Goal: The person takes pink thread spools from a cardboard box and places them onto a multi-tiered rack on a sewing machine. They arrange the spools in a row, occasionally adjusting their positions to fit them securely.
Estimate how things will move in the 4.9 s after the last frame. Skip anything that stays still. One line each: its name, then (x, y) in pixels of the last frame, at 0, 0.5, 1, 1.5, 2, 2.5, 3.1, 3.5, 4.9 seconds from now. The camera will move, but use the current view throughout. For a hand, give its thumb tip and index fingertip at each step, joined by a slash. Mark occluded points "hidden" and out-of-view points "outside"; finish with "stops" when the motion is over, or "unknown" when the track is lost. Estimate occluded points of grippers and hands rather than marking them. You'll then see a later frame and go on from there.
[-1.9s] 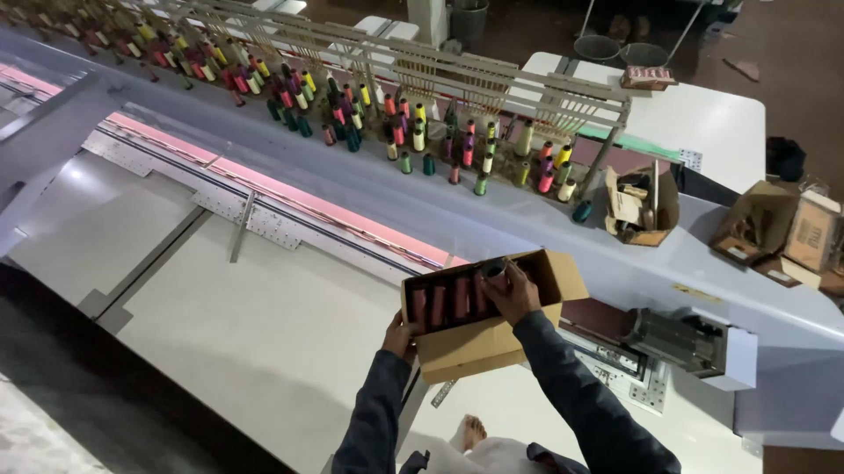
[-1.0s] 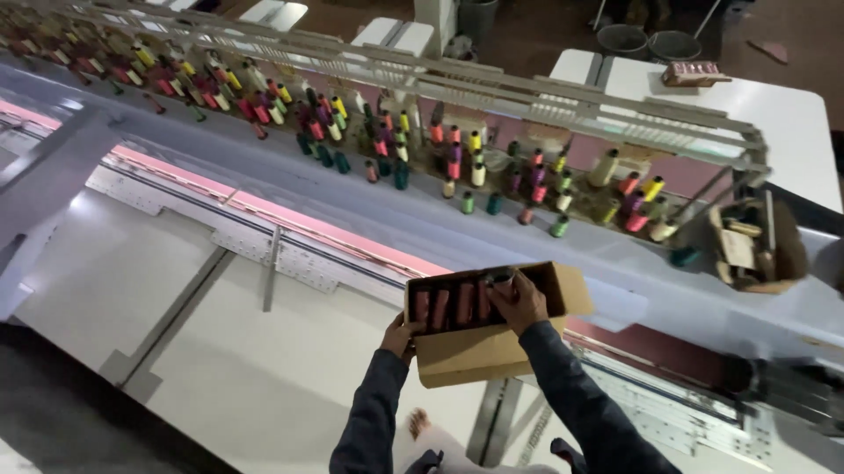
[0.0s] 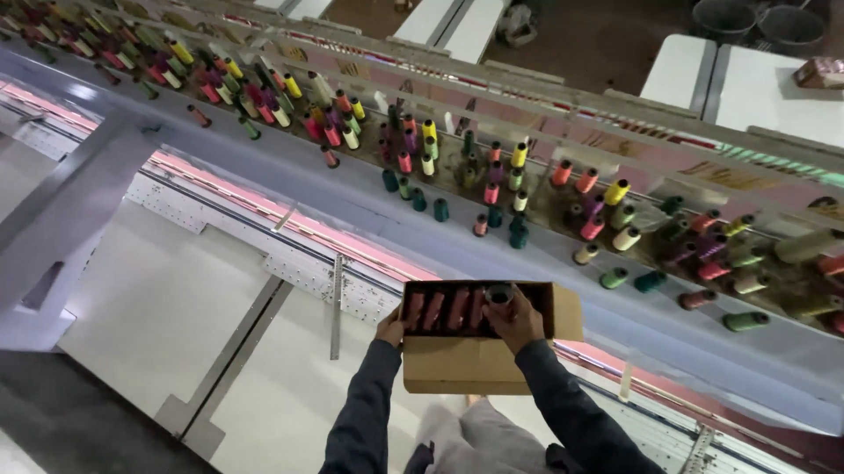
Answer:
open cardboard box of pink spools: (480, 334) (437, 301) (442, 284) (438, 283) (440, 280) (440, 270) (437, 263) stops
dusty pink thread spool: (498, 302) (456, 265) (458, 253) (457, 256) (457, 256) (461, 251) (495, 266) (586, 298) outside
left hand: (417, 318)/(405, 303) (395, 256)/(388, 254) (410, 249)/(406, 247) (409, 251)/(406, 245) (410, 253)/(397, 251) (401, 247)/(390, 235) (479, 273)/(481, 244) (578, 311)/(589, 289) outside
right hand: (484, 307)/(499, 296) (443, 265)/(460, 266) (446, 250)/(468, 250) (446, 254)/(462, 258) (447, 252)/(464, 252) (448, 246)/(464, 247) (499, 266)/(519, 265) (603, 302)/(615, 302) outside

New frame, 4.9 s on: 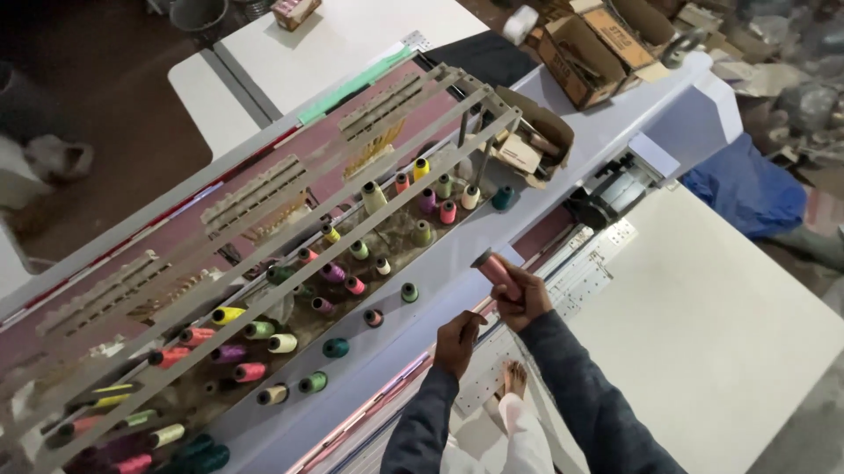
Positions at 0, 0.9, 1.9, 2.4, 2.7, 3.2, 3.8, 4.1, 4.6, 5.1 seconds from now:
dusty pink thread spool: (497, 274) (531, 228) (465, 207) (433, 192) (423, 190) (402, 173) (402, 177) stops
bright coral thread spool: (401, 183) (401, 183) (401, 183) (399, 183) (399, 186) (399, 213) (410, 223) (428, 226) (447, 252) (490, 239)
left hand: (476, 319)/(486, 323) (518, 291)/(523, 300) (402, 210)/(397, 204) (407, 189)/(390, 179) (411, 189)/(390, 185) (406, 211)/(385, 210) (428, 226)/(418, 223) (414, 211)/(421, 219) (420, 218)/(429, 213) (418, 229)/(422, 226)
right hand: (506, 263)/(494, 254) (531, 221)/(526, 225) (452, 218)/(460, 207) (437, 210)/(442, 200) (428, 205)/(431, 185) (407, 167)/(400, 177) (434, 224)/(428, 228) (425, 236)/(427, 246) (458, 277)/(455, 265) (504, 243)/(494, 235)

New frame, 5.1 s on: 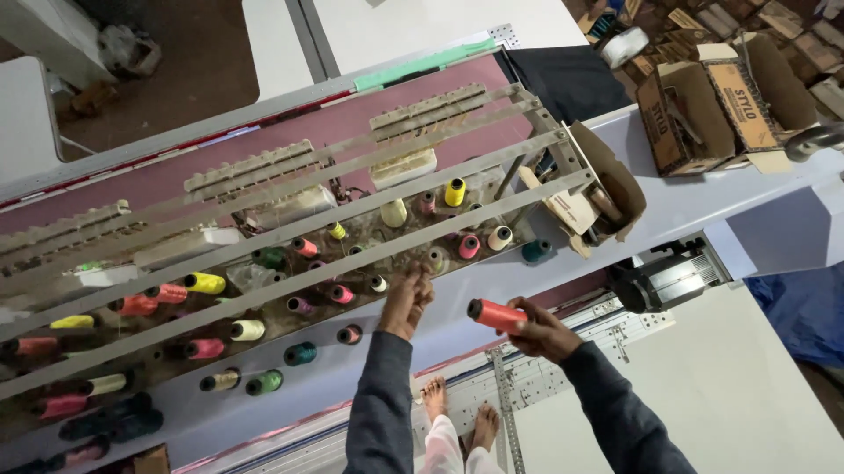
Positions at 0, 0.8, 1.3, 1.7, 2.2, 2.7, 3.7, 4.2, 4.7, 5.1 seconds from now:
bright coral thread spool: (498, 316) (591, 295) (444, 279) (430, 316) (444, 293) (525, 327) (622, 341) (599, 395) (501, 453) (506, 442)
left hand: (422, 267)/(428, 265) (427, 330)/(444, 335) (431, 333)/(442, 340) (418, 303)/(420, 307) (405, 271)/(418, 289) (394, 298)/(406, 308) (356, 302)/(348, 294) (377, 390)/(380, 391) (483, 461)/(483, 460) (477, 392)/(487, 402)
right hand: (513, 323)/(506, 307) (611, 303)/(617, 292) (460, 296)/(459, 279) (422, 293)/(405, 268) (448, 278)/(441, 239) (520, 317)/(510, 295) (640, 315)/(637, 322) (589, 371)/(600, 354) (482, 459)/(477, 450) (489, 449)/(494, 444)

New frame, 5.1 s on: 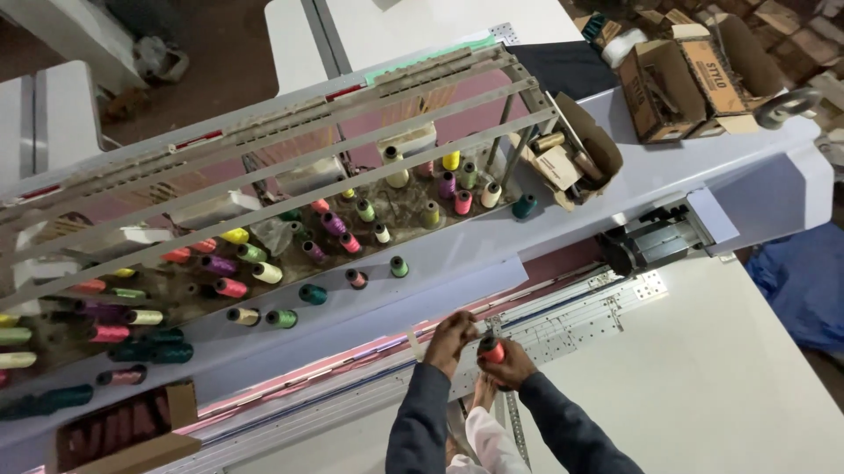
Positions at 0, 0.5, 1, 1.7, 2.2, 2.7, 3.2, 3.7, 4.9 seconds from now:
bright coral thread spool: (492, 353) (483, 312) (490, 302) (477, 240) (464, 233) stops
dusty pink thread spool: (356, 278) (356, 278) (356, 278) (356, 278) (356, 278) (356, 278) (360, 274) (336, 290) (352, 273)
left hand: (467, 311)/(475, 320) (467, 303)/(474, 309) (454, 299)/(449, 282) (480, 353)/(484, 342) (443, 289)/(449, 297) (336, 277)/(341, 279) (302, 299)/(305, 298) (288, 280)/(290, 282) (331, 344)/(332, 334)
right hand: (478, 361)/(482, 359) (467, 308)/(471, 300) (476, 300)/(477, 294) (466, 240)/(478, 237) (477, 253)/(493, 247) (387, 276)/(385, 280) (357, 279)/(363, 267) (354, 286)/(352, 284) (370, 278)/(366, 275)

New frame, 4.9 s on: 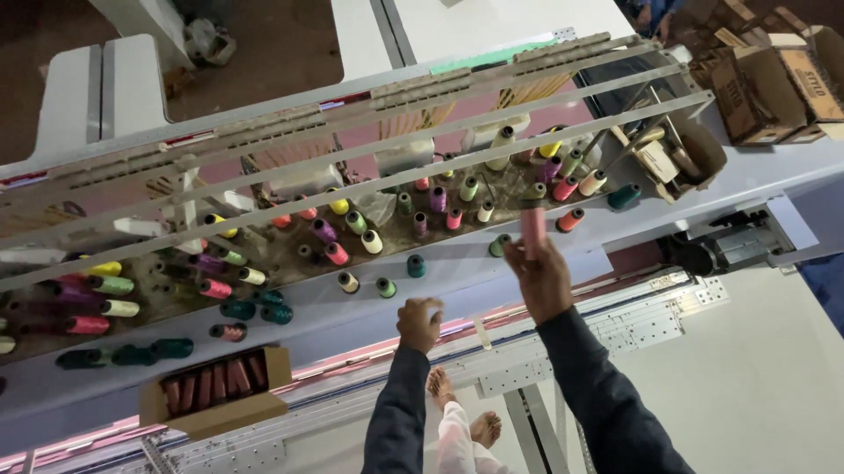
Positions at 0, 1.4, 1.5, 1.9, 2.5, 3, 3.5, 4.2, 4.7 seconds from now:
dusty pink thread spool: (533, 229) (474, 245) (463, 249) (433, 234) (417, 222) (412, 194) (421, 179) stops
bright coral thread spool: (422, 182) (422, 182) (422, 182) (420, 186) (411, 165) (378, 188) (376, 231) (404, 281) (438, 316)
left hand: (440, 314)/(440, 305) (410, 262)/(404, 255) (408, 232)/(404, 232) (419, 205)/(431, 190) (424, 177)/(426, 161) (392, 205)/(399, 182) (392, 234)/(363, 217) (418, 283)/(410, 285) (419, 270)/(433, 270)
right hand: (540, 238)/(533, 236) (488, 251)/(478, 233) (476, 258)/(467, 242) (441, 245)/(438, 237) (427, 238)/(423, 237) (411, 211)/(423, 192) (419, 202)/(435, 182) (426, 294)/(419, 302) (440, 340)/(432, 333)

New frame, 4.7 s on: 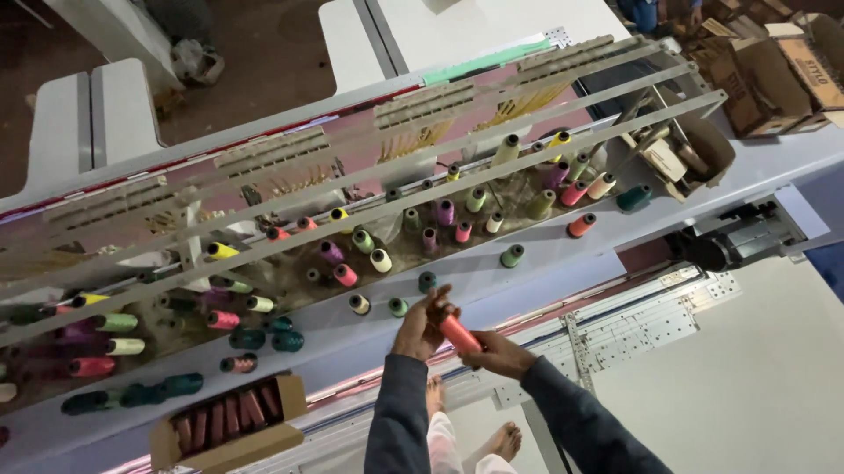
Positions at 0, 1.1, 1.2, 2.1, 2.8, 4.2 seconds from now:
bright coral thread spool: (459, 334) (404, 265) (397, 271) (426, 259) (472, 313) (478, 399)
left hand: (435, 286)/(449, 285) (412, 303)/(417, 304) (408, 296)/(413, 300) (396, 245)/(406, 255) (384, 260)/(393, 263) (440, 362)/(443, 373)
right hand: (463, 358)/(453, 350) (420, 265)/(409, 249) (409, 262)/(397, 240) (414, 271)/(417, 238) (457, 326)/(457, 314) (465, 397)/(464, 374)

